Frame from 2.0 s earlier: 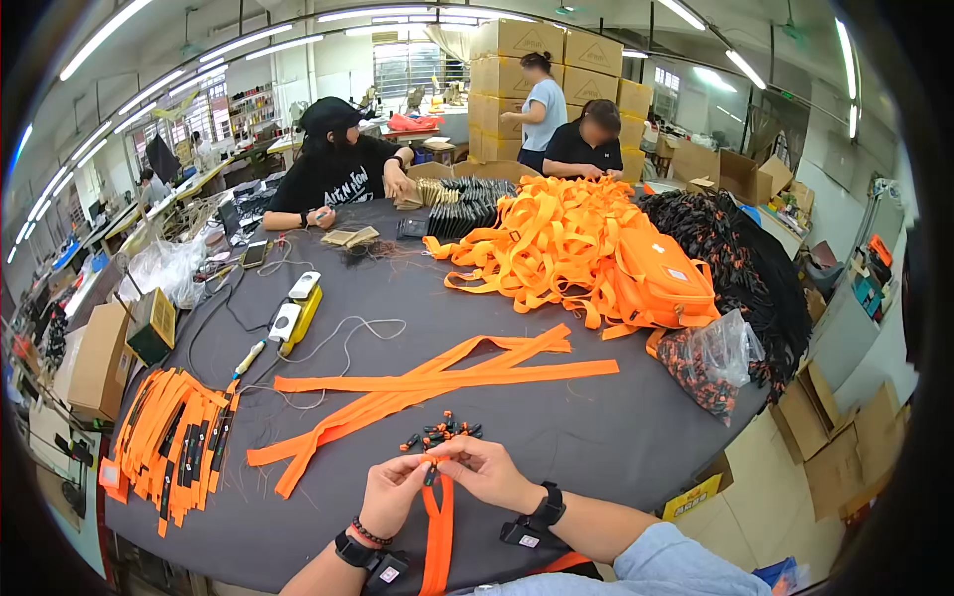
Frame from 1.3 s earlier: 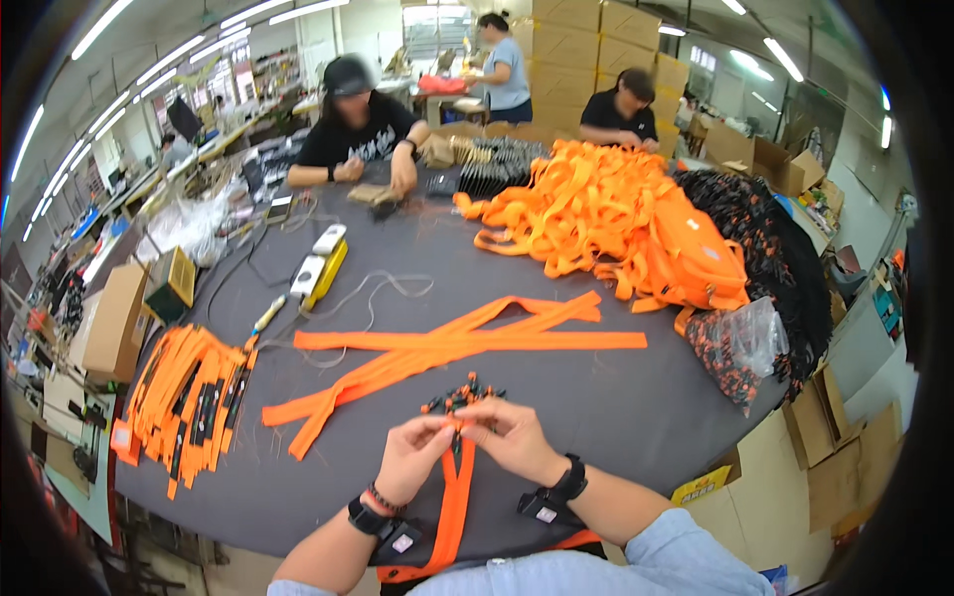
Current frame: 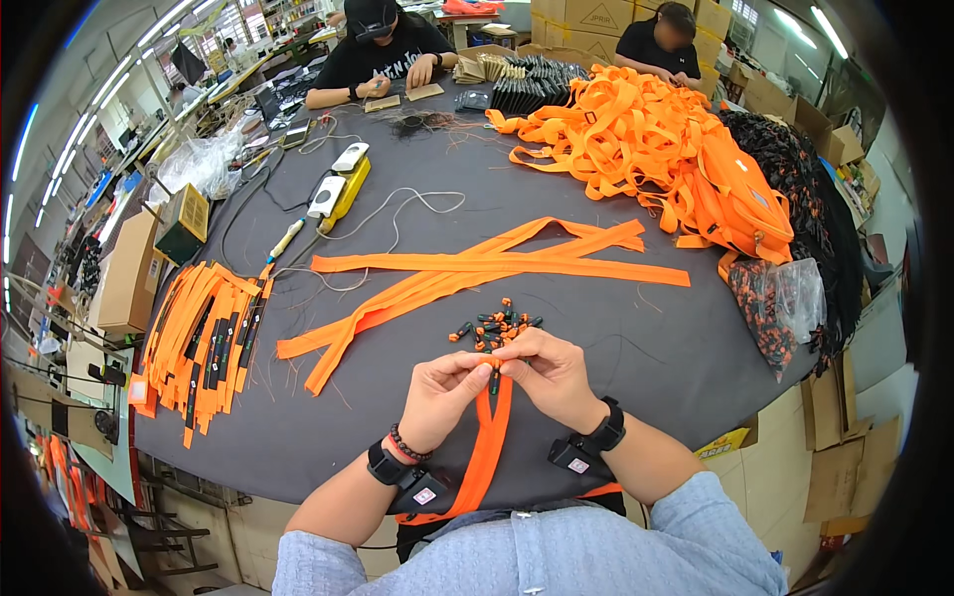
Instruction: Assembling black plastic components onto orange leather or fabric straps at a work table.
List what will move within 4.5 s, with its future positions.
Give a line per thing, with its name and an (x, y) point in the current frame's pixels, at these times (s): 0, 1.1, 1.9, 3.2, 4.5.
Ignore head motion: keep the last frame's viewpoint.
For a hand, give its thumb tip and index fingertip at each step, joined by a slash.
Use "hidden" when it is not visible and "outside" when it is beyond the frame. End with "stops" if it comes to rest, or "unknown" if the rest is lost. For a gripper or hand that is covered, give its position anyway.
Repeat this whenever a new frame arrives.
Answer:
orange zipper tape: (481, 465) (481, 470) (479, 472) (474, 468) (491, 436)
black and orange zipper slider: (493, 377) (492, 378) (486, 386) (486, 379) (513, 424)
left hand: (483, 372)/(493, 358) (478, 373)/(486, 362) (473, 377)/(478, 369) (472, 374)/(476, 362) (505, 404)/(502, 417)
right hand: (505, 369)/(499, 356) (500, 364)/(493, 357) (497, 372)/(492, 367) (504, 359)/(496, 351) (537, 311)/(525, 311)

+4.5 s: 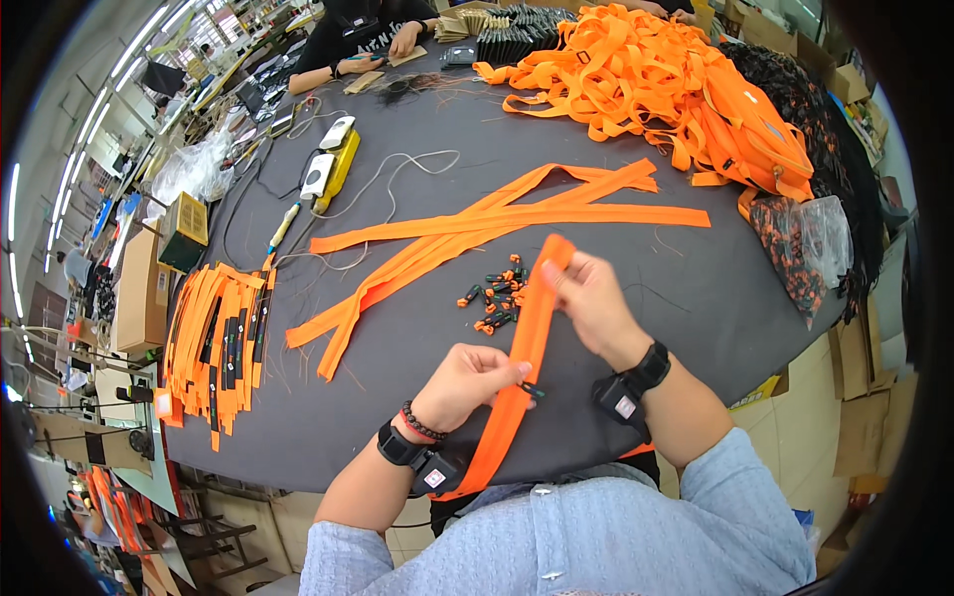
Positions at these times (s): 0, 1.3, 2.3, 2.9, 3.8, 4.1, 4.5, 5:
orange zipper tape: (510, 405) (430, 412) (471, 428) (462, 425) (470, 424) stops
black and orange zipper slider: (532, 390) (366, 520) hidden hidden hidden hidden hidden hidden
black and orange zipper slider: hidden hidden hidden (516, 302) (502, 337) (507, 337) (508, 337) (500, 332)
left hand: (521, 370)/(520, 384) (239, 506)/(225, 504) (472, 328)/(483, 331) (479, 324)/(480, 319) (488, 335)/(488, 320) (495, 341)/(494, 325) stops
right hand: (546, 266)/(534, 267) (544, 283)/(544, 280) (505, 363)/(507, 357) (525, 307)/(522, 291) (514, 334)/(504, 320) (514, 332)/(506, 315) (514, 332)/(506, 316) (508, 338)/(499, 321)

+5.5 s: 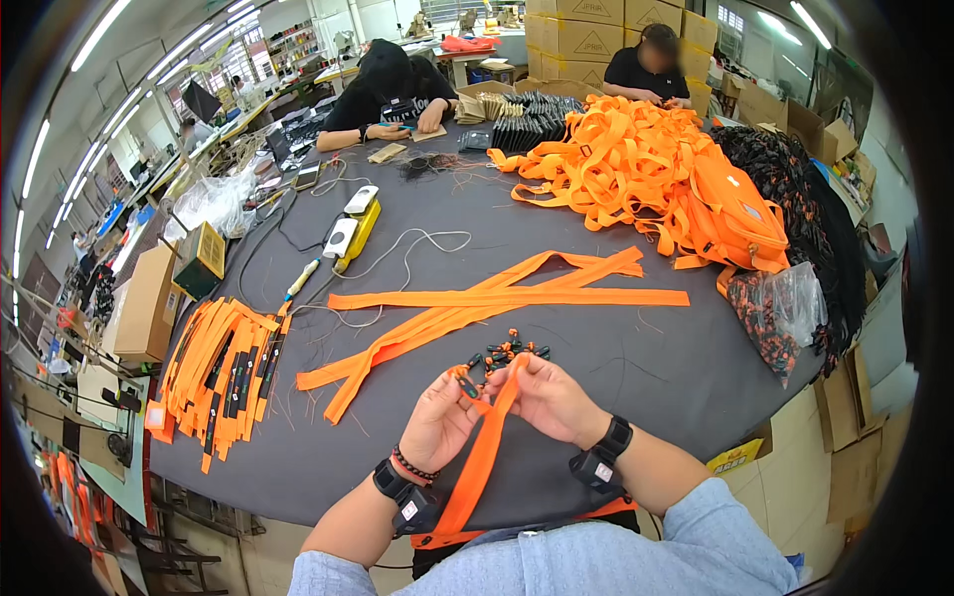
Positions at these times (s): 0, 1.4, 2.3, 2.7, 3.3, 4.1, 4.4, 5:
orange zipper tape: (475, 469) (476, 485) (480, 485) (481, 486) (472, 493) (471, 492) (473, 488) (477, 485)
black and orange zipper slider: (470, 389) (485, 406) (490, 409) (497, 410) (492, 402) (495, 409) (496, 409) (500, 403)
left hand: (455, 381)/(466, 373) (479, 397)/(489, 389) (480, 401)/(489, 391) (483, 402)/(492, 400) (477, 394)/(487, 386) (483, 398)/(491, 393) (486, 399)/(495, 393) (491, 402)/(500, 393)
right hand: (518, 373)/(512, 374) (500, 401)/(497, 385) (503, 400)/(495, 388) (500, 396)/(494, 393) (502, 395)/(493, 377) (501, 402)/(494, 385) (503, 400)/(496, 385) (508, 395)/(500, 383)

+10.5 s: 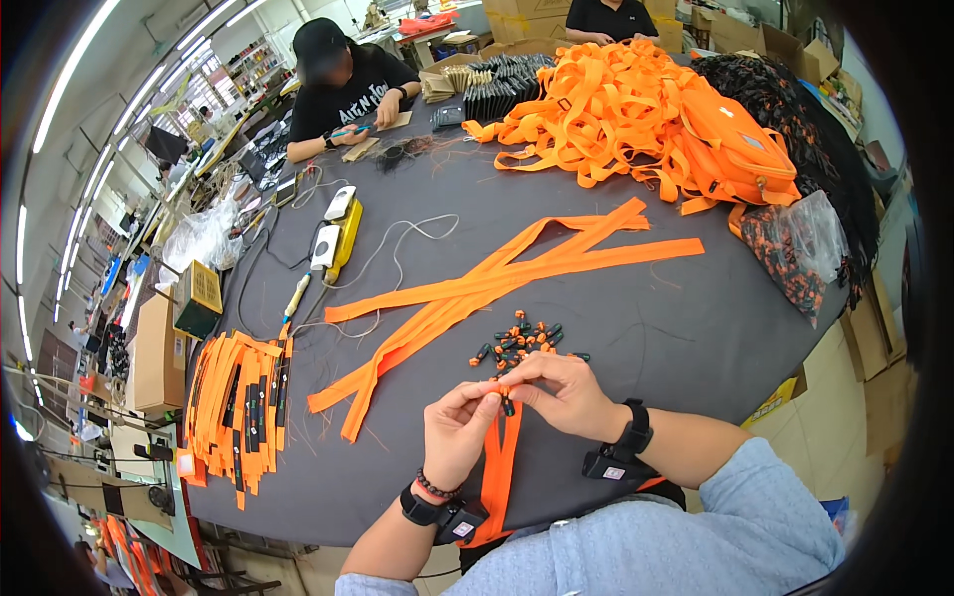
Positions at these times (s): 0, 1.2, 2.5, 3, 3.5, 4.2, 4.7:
orange zipper tape: (496, 484) (497, 490) (513, 434) (576, 520) (567, 510) hidden hidden
orange zipper tape: (514, 273) (514, 273) (514, 273) (514, 273) (514, 273) (534, 268) (559, 272)
black and orange zipper slider: hidden hidden (459, 547) (424, 588) hidden hidden hidden
black and orange zipper slider: (507, 402) (511, 408) (535, 418) (657, 483) hidden hidden hidden
left hand: (496, 399)/(502, 386) (495, 401)/(502, 391) (523, 401)/(531, 410) (444, 570)/(449, 570) (488, 553)/(478, 525) (427, 307)/(427, 292) (465, 329)/(461, 338)
right hand: (514, 394)/(505, 383) (516, 398)/(511, 383) (555, 304)/(567, 269) (759, 368)/(777, 330) (720, 450)/(720, 447) (560, 302)/(559, 309) (552, 315)/(523, 318)

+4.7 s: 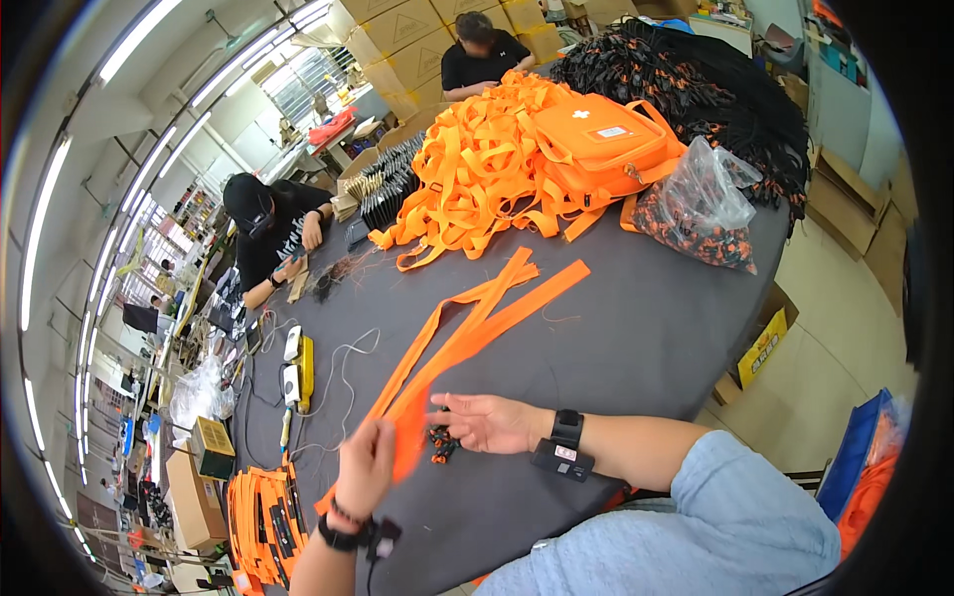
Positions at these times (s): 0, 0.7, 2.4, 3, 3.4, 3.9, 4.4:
orange zipper tape: (435, 365) (459, 555) (464, 525) stops
black and orange zipper slider: hidden hidden (484, 437) (452, 462) (452, 468) (453, 463) (455, 473)
left hand: (385, 429)/(389, 436) outside (446, 467)/(447, 458) stops
right hand: (449, 397)/(432, 405) (439, 459)/(435, 463) (494, 428)/(488, 419) (453, 469)/(454, 453) stops

